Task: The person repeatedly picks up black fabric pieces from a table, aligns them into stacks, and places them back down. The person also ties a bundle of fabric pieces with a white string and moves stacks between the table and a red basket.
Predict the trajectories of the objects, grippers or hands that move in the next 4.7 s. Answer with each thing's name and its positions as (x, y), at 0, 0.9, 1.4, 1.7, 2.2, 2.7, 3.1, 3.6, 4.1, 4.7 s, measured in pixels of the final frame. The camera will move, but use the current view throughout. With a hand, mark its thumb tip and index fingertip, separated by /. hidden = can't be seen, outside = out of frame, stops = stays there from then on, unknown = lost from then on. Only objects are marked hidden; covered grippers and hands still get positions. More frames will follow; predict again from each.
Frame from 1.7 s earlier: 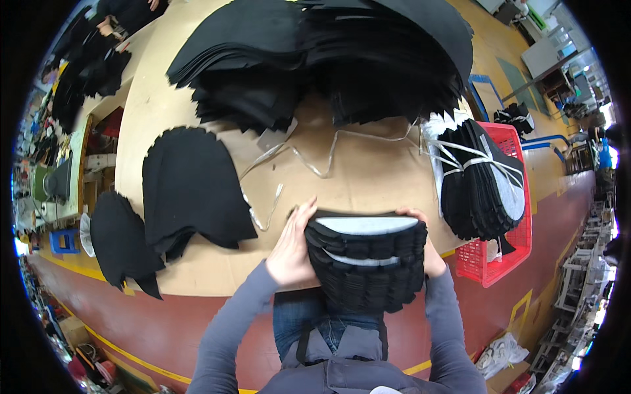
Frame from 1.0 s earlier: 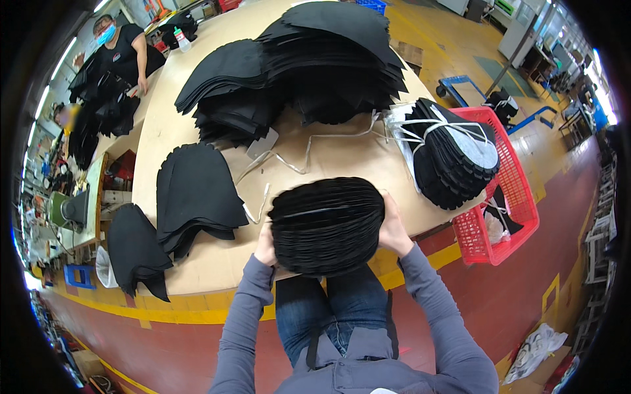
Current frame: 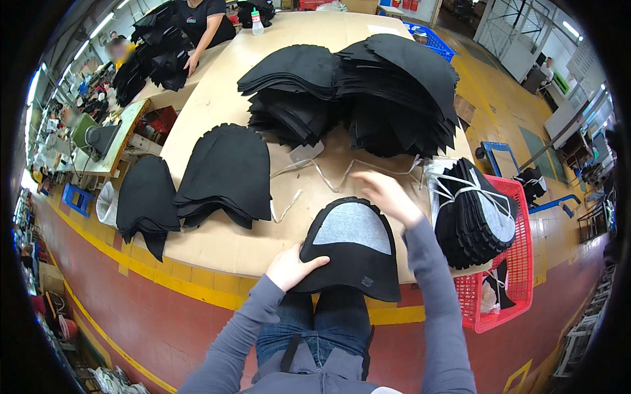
stack of black fabric pieces with grey patch: (350, 248) (346, 251) (323, 319) (324, 328) (338, 284) (337, 269) stops
white string: (333, 188) (345, 258) (325, 327) (323, 338) (364, 289) (409, 220) (375, 230) (322, 244) (298, 255) (284, 269)
left hand: (320, 261)/(305, 247) (293, 249)/(298, 243) (275, 309)/(284, 308) (281, 319)/(284, 321) (273, 231)/(272, 218) (277, 260)/(291, 255) (325, 263)/(339, 238) (281, 218)/(293, 226) (287, 244)/(290, 240) (292, 249)/(299, 253)
right hand: (362, 191)/(353, 175) (397, 262)/(395, 266) (375, 325)/(366, 318) (369, 330)/(360, 327) (414, 266)/(404, 252) (404, 269)/(390, 266) (374, 242)/(377, 259) (285, 264)/(285, 263) (305, 247)/(305, 240) (301, 267)/(285, 264)

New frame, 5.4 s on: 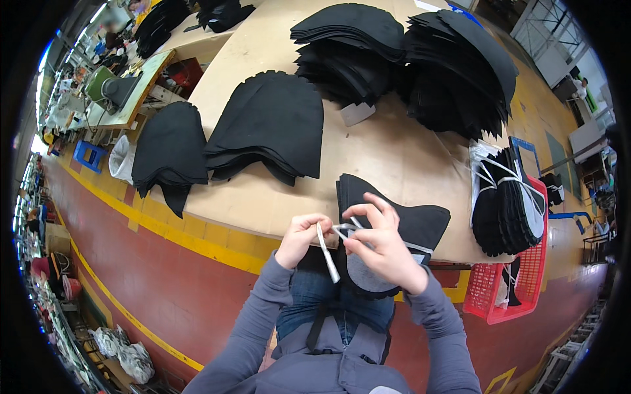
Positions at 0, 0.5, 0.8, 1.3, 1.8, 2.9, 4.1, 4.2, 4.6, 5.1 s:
white string: (340, 231) (353, 229) (361, 223) (362, 229) (360, 219) (360, 215) (358, 225) (361, 222) (362, 234) (359, 228)
left hand: (329, 223)/(335, 230) (317, 206)/(325, 210) (296, 192)/(301, 204) (342, 235)/(325, 234) (352, 226)/(365, 226) (354, 225)/(355, 227) (350, 225)/(351, 236) (352, 227)/(351, 238) (339, 237)/(330, 231) (328, 220)/(329, 218)
right hand: (350, 245)/(353, 246) (406, 208)/(402, 232) (402, 217)/(395, 237) (386, 219)/(384, 233) (373, 224)/(371, 233) (362, 231)/(365, 232) (361, 233)/(360, 224) (359, 232)/(360, 225) (383, 251)/(387, 249) (385, 253)/(395, 249)

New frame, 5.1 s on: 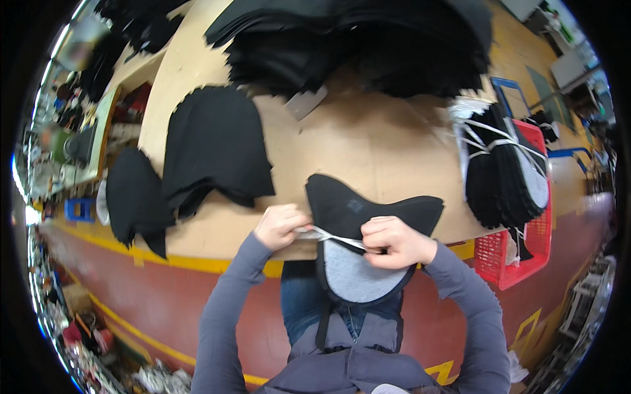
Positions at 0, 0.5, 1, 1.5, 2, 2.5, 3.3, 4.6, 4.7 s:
stack of black fabric pieces with grey patch: (366, 236) (363, 240) (363, 280) (569, 145) (536, 148) (534, 157) stops
white string: (333, 237) (356, 238) (349, 274) (572, 136) (536, 128) stops
stack of black fabric pieces: (215, 145) (215, 145) (215, 145) (215, 145) (215, 145) (214, 143) (334, 235) (358, 194) (356, 191)
left hand: (304, 228)/(304, 225) (329, 295)/(346, 291) (308, 293)/(304, 271) (173, 306)/(158, 247) (198, 195)/(200, 189) (189, 133)/(186, 129) (309, 255)/(271, 211) (245, 200)/(216, 173) (246, 196)/(229, 162)
right hand: (369, 257)/(379, 250) (404, 207)/(412, 187) (374, 291)/(377, 242) (593, 170)/(575, 147) (563, 171)/(544, 168) (235, 129)/(250, 119) (382, 233)/(401, 190) (394, 191)/(396, 173) (394, 190)/(396, 172)

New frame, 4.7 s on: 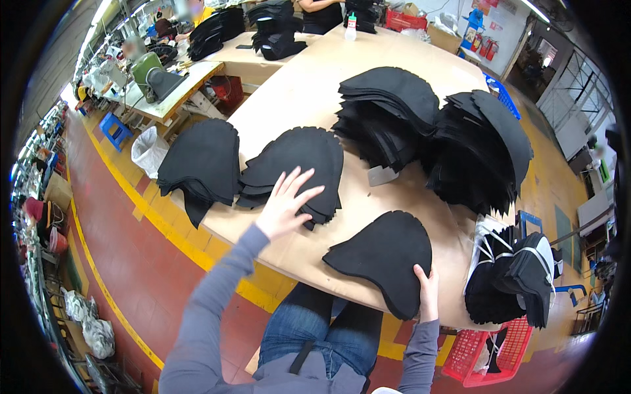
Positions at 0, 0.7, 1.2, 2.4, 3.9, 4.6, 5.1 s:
stack of black fabric pieces: (387, 257) (387, 258) (376, 260) (379, 276) (348, 293) (351, 256) (343, 259)
small stack of black fabric pieces: (298, 167) (300, 145) (374, 248) hidden hidden hidden hidden
left hand: (306, 219)/(314, 185) (298, 170)/(298, 153) (356, 300)/(364, 295) (374, 292)/(365, 246) (297, 272)/(314, 250) (333, 265)/(336, 232) (336, 259)/(356, 260)
right hand: (415, 267)/(420, 256) (426, 268)/(423, 259) (402, 272)/(413, 255) (436, 270)/(426, 243) (379, 299)/(409, 285) (371, 279)/(388, 260) (380, 301)/(384, 278)

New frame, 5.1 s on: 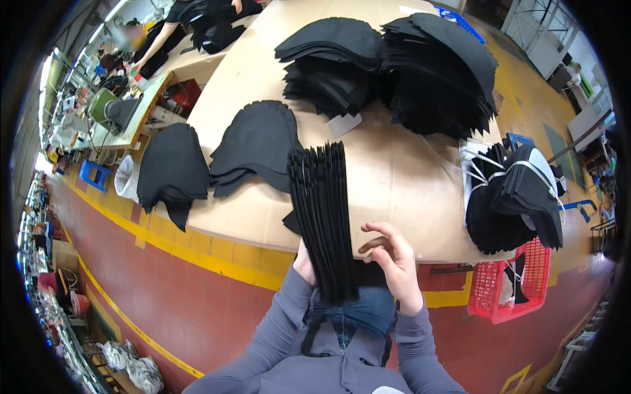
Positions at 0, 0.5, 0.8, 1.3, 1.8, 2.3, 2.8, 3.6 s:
stack of black fabric pieces: (322, 219) (323, 225) (320, 227) (331, 223) (340, 220) (330, 220) (342, 216) (327, 220)
left hand: (316, 220)/(336, 216) (320, 228)/(344, 229) (324, 236)/(341, 231) (340, 254)/(341, 232) (333, 251)/(338, 234) (323, 268)/(328, 252) (315, 217)/(347, 212) unknown
right hand: (369, 253)/(368, 227) (351, 257)/(357, 228) (347, 259)/(353, 231) (356, 250)/(363, 226) (374, 241)/(370, 236) (381, 237)/(370, 244) (331, 265)/(371, 212) (366, 240)/(358, 227)

